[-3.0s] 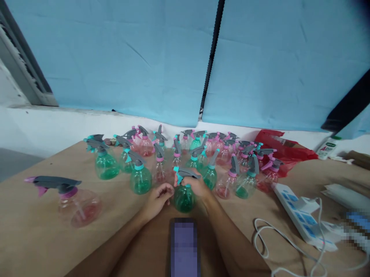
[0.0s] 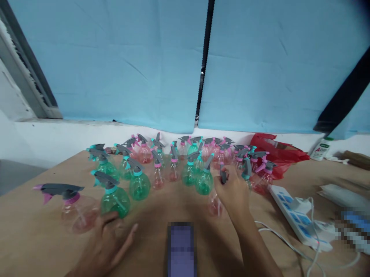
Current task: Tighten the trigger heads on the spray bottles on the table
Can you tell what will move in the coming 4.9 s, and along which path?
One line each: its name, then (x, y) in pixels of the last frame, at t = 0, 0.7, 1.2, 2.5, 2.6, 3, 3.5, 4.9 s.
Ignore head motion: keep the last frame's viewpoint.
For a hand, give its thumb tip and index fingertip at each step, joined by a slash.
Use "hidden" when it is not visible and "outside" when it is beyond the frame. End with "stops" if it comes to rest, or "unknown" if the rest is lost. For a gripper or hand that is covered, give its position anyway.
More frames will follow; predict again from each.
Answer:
pink spray bottle: (216, 199) (178, 198) (180, 200) (178, 203) (179, 203) (179, 202) (194, 196) hidden
right hand: (219, 176)/(221, 171) (178, 181)/(181, 174) (175, 189)/(171, 189) (176, 192)/(171, 192) (176, 193)/(170, 193) (176, 192)/(171, 193) (196, 177)/(195, 177) (201, 173)/(202, 162)

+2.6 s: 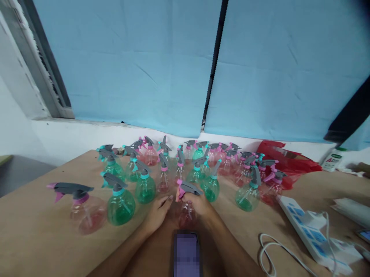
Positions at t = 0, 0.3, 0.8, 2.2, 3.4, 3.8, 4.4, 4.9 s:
pink spray bottle: (186, 209) (186, 208) (202, 202) hidden (231, 194) stops
green spray bottle: (211, 185) (211, 185) (211, 185) (211, 185) (200, 191) (187, 204) (183, 198) (184, 201)
right hand: (184, 198)/(178, 198) (184, 197)/(179, 197) (204, 183)/(203, 182) (209, 179)/(210, 168) (200, 185)/(205, 170) (182, 189)/(184, 171) (178, 187)/(179, 184) (181, 191)/(177, 191)

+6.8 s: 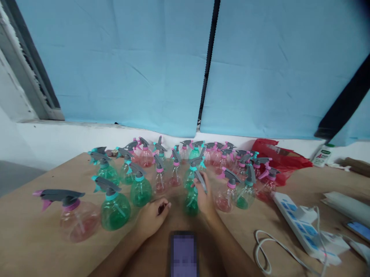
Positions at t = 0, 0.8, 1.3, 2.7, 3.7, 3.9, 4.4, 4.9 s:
green spray bottle: (193, 198) (205, 185) stops
green spray bottle: (191, 176) (191, 176) (191, 176) (177, 199) (178, 204) (179, 205) (178, 205) (179, 201)
right hand: (196, 180)/(195, 175) (207, 173)/(207, 160) (205, 164)/(204, 152) (179, 184)/(180, 180) (179, 191)/(173, 191) (179, 191)/(174, 192) (179, 191)/(172, 191) (179, 186)/(177, 183)

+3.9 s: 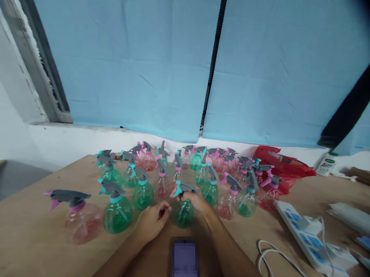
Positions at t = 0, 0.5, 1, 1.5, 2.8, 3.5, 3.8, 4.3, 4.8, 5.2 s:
green spray bottle: (184, 209) (183, 209) (183, 205) (185, 192) (196, 180) stops
pink spray bottle: (177, 172) (177, 172) (177, 172) (177, 172) (177, 176) (181, 197) (180, 207) (183, 210) stops
right hand: (182, 195)/(177, 196) (182, 196)/(175, 195) (182, 190)/(180, 188) (184, 192)/(191, 175) (177, 167)/(174, 163) (184, 179)/(186, 172) (179, 186)/(181, 178) (181, 195)/(176, 196) (182, 198)/(176, 195) (184, 197)/(176, 194)

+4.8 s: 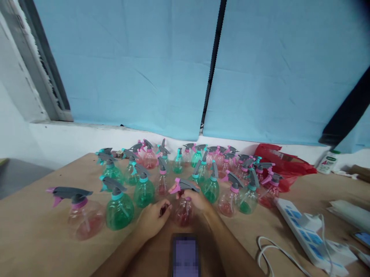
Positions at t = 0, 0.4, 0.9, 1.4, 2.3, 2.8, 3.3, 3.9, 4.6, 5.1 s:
pink spray bottle: (184, 207) (184, 208) (182, 209) (175, 170) (176, 175) (169, 169) stops
pink spray bottle: (162, 182) (162, 182) (162, 182) (162, 182) (162, 182) (162, 182) (168, 188) (178, 204) (183, 208) (181, 208)
right hand: (183, 195)/(176, 192) (184, 194)/(176, 191) (181, 193)/(175, 189) (191, 151)/(190, 152) (177, 163)/(178, 162) (165, 155)/(168, 150) (171, 175)/(173, 179) (180, 191)/(181, 189) (182, 198)/(175, 197) (181, 196)/(175, 196)

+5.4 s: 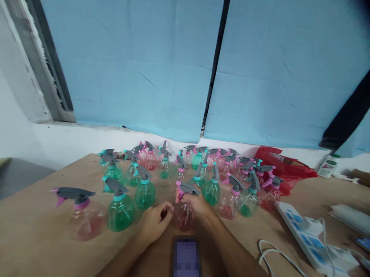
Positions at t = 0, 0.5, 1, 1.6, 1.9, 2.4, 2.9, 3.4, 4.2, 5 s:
pink spray bottle: (184, 211) (185, 211) (183, 211) (171, 199) (160, 182) (158, 182) (158, 179) (159, 176) stops
green spray bottle: (145, 192) (145, 192) (145, 192) (145, 192) (145, 192) (145, 192) (145, 192) (145, 196) (182, 200) (182, 204)
left hand: (171, 209)/(172, 214) (172, 210)/(173, 215) (170, 211)/(172, 215) (166, 211)/(167, 216) (166, 214)/(167, 218) (166, 214)/(167, 219) (166, 213)/(168, 216) (168, 214)/(169, 217) (169, 218)/(170, 223) (170, 217)/(171, 222)
right hand: (183, 199)/(178, 199) (183, 199)/(177, 199) (177, 196)/(175, 193) (175, 181)/(172, 181) (166, 169)/(165, 173) (165, 169)/(165, 169) (150, 170)/(151, 166) (143, 184)/(141, 176) (179, 187)/(170, 184) (181, 190)/(173, 190)

